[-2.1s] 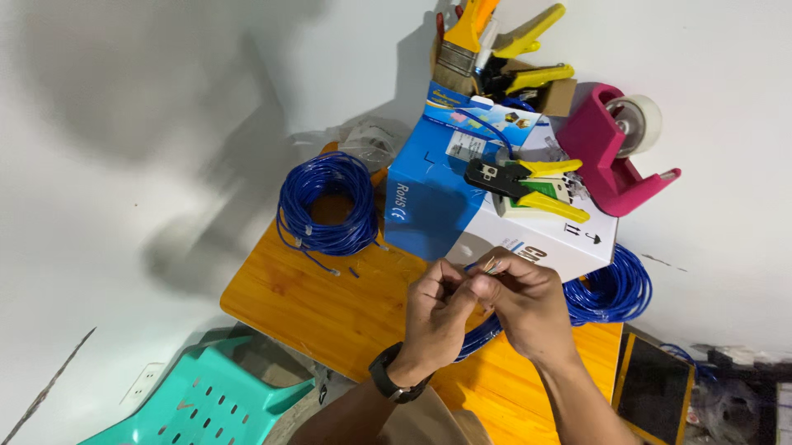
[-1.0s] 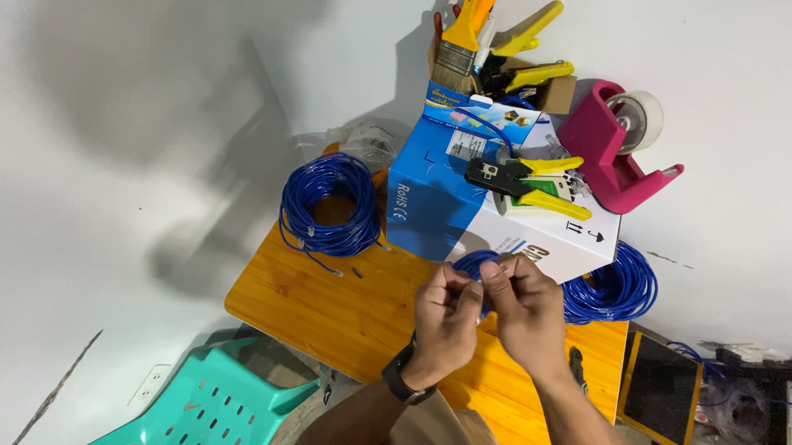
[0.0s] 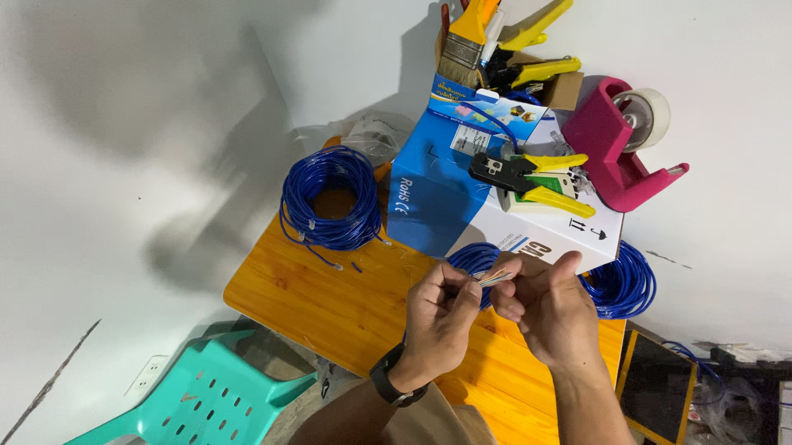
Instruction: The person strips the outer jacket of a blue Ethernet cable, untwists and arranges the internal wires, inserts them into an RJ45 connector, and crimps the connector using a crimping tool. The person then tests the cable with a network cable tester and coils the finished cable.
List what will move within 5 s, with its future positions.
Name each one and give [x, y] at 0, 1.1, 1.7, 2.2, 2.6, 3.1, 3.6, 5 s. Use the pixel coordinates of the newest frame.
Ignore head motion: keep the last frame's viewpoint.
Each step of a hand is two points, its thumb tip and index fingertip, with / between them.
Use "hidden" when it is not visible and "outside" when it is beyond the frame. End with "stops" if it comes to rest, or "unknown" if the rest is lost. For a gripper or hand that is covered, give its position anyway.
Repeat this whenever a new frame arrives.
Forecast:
small coil of blue Ethernet cable: [475, 266] [478, 265] [481, 256] [478, 246] [466, 241] [462, 239] [440, 255] [480, 286]
black crimping tool with yellow handles: [523, 177] [523, 177] [523, 177] [523, 177] [523, 177] [536, 185] [510, 243] [500, 248]
left hand: [478, 286]/[473, 296] [479, 281]/[476, 290] [484, 269]/[480, 278] [489, 268]/[485, 275] [477, 255]/[473, 266] [480, 250]/[477, 257] [497, 263]/[491, 268] [486, 264]/[483, 272]
right hand: [583, 258]/[496, 277] [576, 248]/[502, 271] [524, 253]/[501, 263] [497, 251]/[495, 263] [519, 234]/[535, 140] [543, 225]/[552, 185] [516, 296]/[502, 254] [498, 285]/[490, 269]

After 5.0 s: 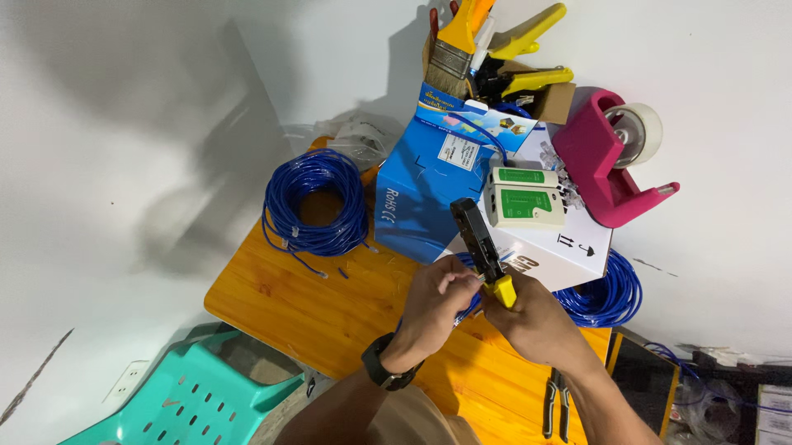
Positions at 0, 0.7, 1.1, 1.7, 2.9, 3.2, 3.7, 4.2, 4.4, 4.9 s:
small coil of blue Ethernet cable: [468, 303] [467, 309] [469, 269] [475, 273] [498, 287] [504, 296] [508, 298] [529, 318] [524, 317] [521, 315]
black crimping tool with yellow handles: [489, 263] [489, 269] [489, 269] [505, 214] [484, 170] stops
clear RJ45 connector: hidden hidden hidden hidden hidden hidden [590, 205] [571, 278] [571, 287] [564, 289]
left hand: [474, 280]/[471, 288] [475, 280]/[471, 292] [480, 285]/[475, 291] [474, 282]/[468, 290] [484, 293]/[481, 299] [492, 300]/[487, 307] [500, 302]/[495, 307] [519, 304]/[514, 310] stops
right hand: [486, 302]/[479, 283] [482, 302]/[482, 274] [481, 301]/[485, 285] [497, 256]/[513, 209] [578, 203]/[574, 196] [575, 207]/[573, 199] [591, 222]/[586, 207] [585, 280]/[574, 261] [591, 291]/[583, 286] [567, 307]/[570, 279]

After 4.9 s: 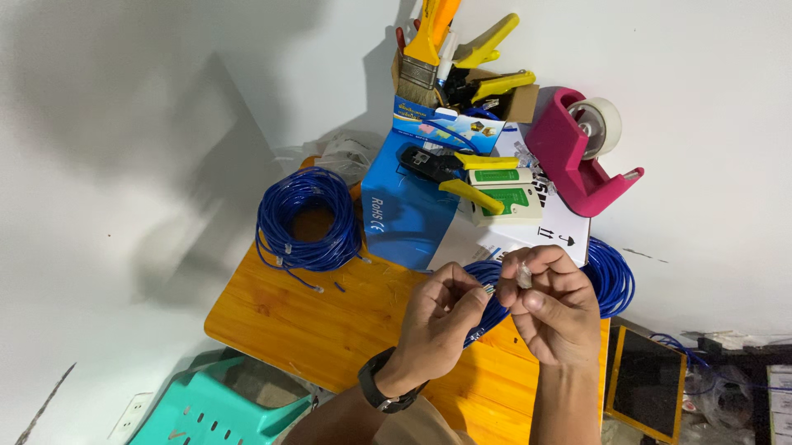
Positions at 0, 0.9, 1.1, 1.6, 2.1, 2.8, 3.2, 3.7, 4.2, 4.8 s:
small coil of blue Ethernet cable: [489, 304] [481, 283] [476, 279] [475, 278] [473, 276] [477, 276] [475, 279] [477, 281] [484, 325] [468, 294]
clear RJ45 connector: [525, 276] [510, 275] [498, 276] [492, 283] [485, 288] [486, 294] [480, 298] [477, 298] [476, 292] [464, 278]
left hand: [483, 296]/[480, 302] [483, 297]/[477, 303] [479, 293]/[476, 299] [476, 292]/[479, 296] [475, 295]/[478, 296] [474, 305]/[460, 285] [468, 307]/[452, 286] [460, 310]/[451, 283] [460, 303]/[465, 282] [434, 254]/[437, 259]
right hand: [529, 292]/[530, 265] [530, 262]/[528, 257] [514, 273]/[509, 259] [505, 280]/[505, 266] [499, 284]/[499, 271] [503, 292]/[496, 282] [497, 296]/[490, 288] [495, 296]/[488, 287] [491, 290]/[484, 282] [446, 309]/[460, 289]

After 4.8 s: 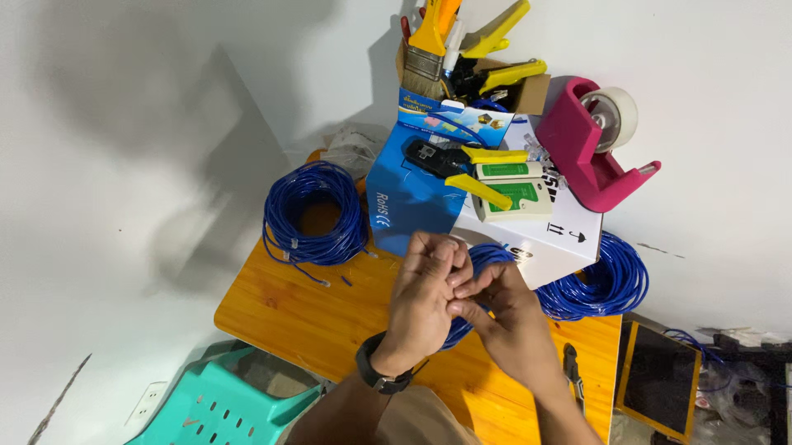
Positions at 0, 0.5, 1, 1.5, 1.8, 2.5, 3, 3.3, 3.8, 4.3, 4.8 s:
small coil of blue Ethernet cable: [476, 290] [494, 323] [485, 322] [486, 308] [499, 292] [507, 296] [492, 307] [488, 313] [500, 333] [487, 267] [515, 309]
clear RJ45 connector: [473, 274] [463, 263] [469, 272] [463, 286] [470, 290] [476, 301] [470, 304] [474, 309] [468, 300] [480, 342] [469, 339]
left hand: [442, 250]/[445, 255] [451, 266]/[447, 252] [454, 272]/[463, 260] [454, 287]/[455, 272] [460, 296]/[461, 283] [469, 305]/[470, 288] [448, 298]/[472, 284] [460, 314]/[479, 293] [449, 298]/[468, 288] [473, 355]/[491, 334] [453, 339]/[463, 325]
right hand: [454, 306]/[468, 285] [467, 295]/[465, 280] [481, 295]/[467, 302] [484, 306]/[470, 323] [493, 309]/[476, 328] [494, 317]/[477, 333] [483, 323]/[472, 331] [489, 324]/[474, 309] [487, 328]/[473, 336] [488, 338]/[478, 337] [477, 346]/[464, 337]

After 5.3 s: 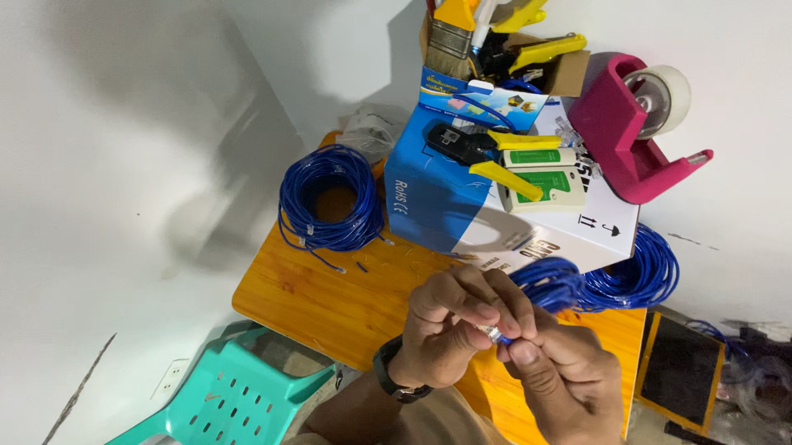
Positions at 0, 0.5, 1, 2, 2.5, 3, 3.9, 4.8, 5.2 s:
small coil of blue Ethernet cable: [544, 287] [570, 319] [551, 299] [484, 253] [498, 263] [495, 302] [519, 334] [502, 333] [543, 300]
clear RJ45 connector: [491, 331] [510, 349] [511, 348] [527, 349] [530, 359] [469, 302] [493, 285] [517, 282] [531, 279]
left hand: [485, 339]/[487, 320] [515, 343]/[505, 333] [512, 352]/[507, 336] [536, 341]/[545, 335] [537, 347]/[544, 343] [464, 308]/[469, 284] [472, 294]/[488, 277] [504, 291]/[503, 282] [527, 297]/[522, 277]
right hand: [518, 347]/[505, 340] [542, 353]/[511, 342] [536, 360]/[511, 335] [520, 333]/[508, 329] [522, 342]/[513, 343] [491, 305]/[477, 292] [512, 306]/[500, 289] [531, 294]/[520, 289] [533, 284]/[524, 287]

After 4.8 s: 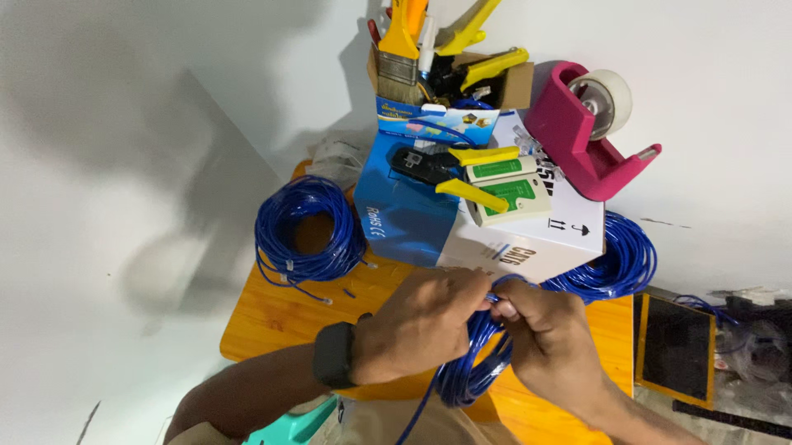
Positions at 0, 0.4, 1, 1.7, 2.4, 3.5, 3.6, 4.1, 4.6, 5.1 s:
small coil of blue Ethernet cable: [479, 349] [513, 312] [486, 360] [537, 295] [500, 291] [462, 413] [463, 411] [438, 388] [410, 284] [427, 334]
clear RJ45 connector: [488, 297] [499, 292] [513, 282] [545, 347] [536, 376] [499, 313] [500, 310] [491, 306] [448, 266] [415, 227]
left hand: [477, 307]/[473, 299] [495, 311]/[487, 292] [503, 286]/[526, 252] [540, 365]/[564, 345] [525, 370]/[553, 373] [485, 324]/[506, 311] [483, 322]/[507, 307] [478, 317]/[493, 307] [443, 291]/[465, 298] [420, 261]/[447, 252]
right hand: [503, 306]/[491, 303] [503, 296]/[495, 301] [545, 296]/[522, 328] [542, 333]/[525, 328] [526, 356]/[511, 332] [529, 331]/[502, 345] [532, 328]/[506, 342] [513, 322]/[483, 318] [453, 283]/[440, 283] [477, 212]/[471, 185]

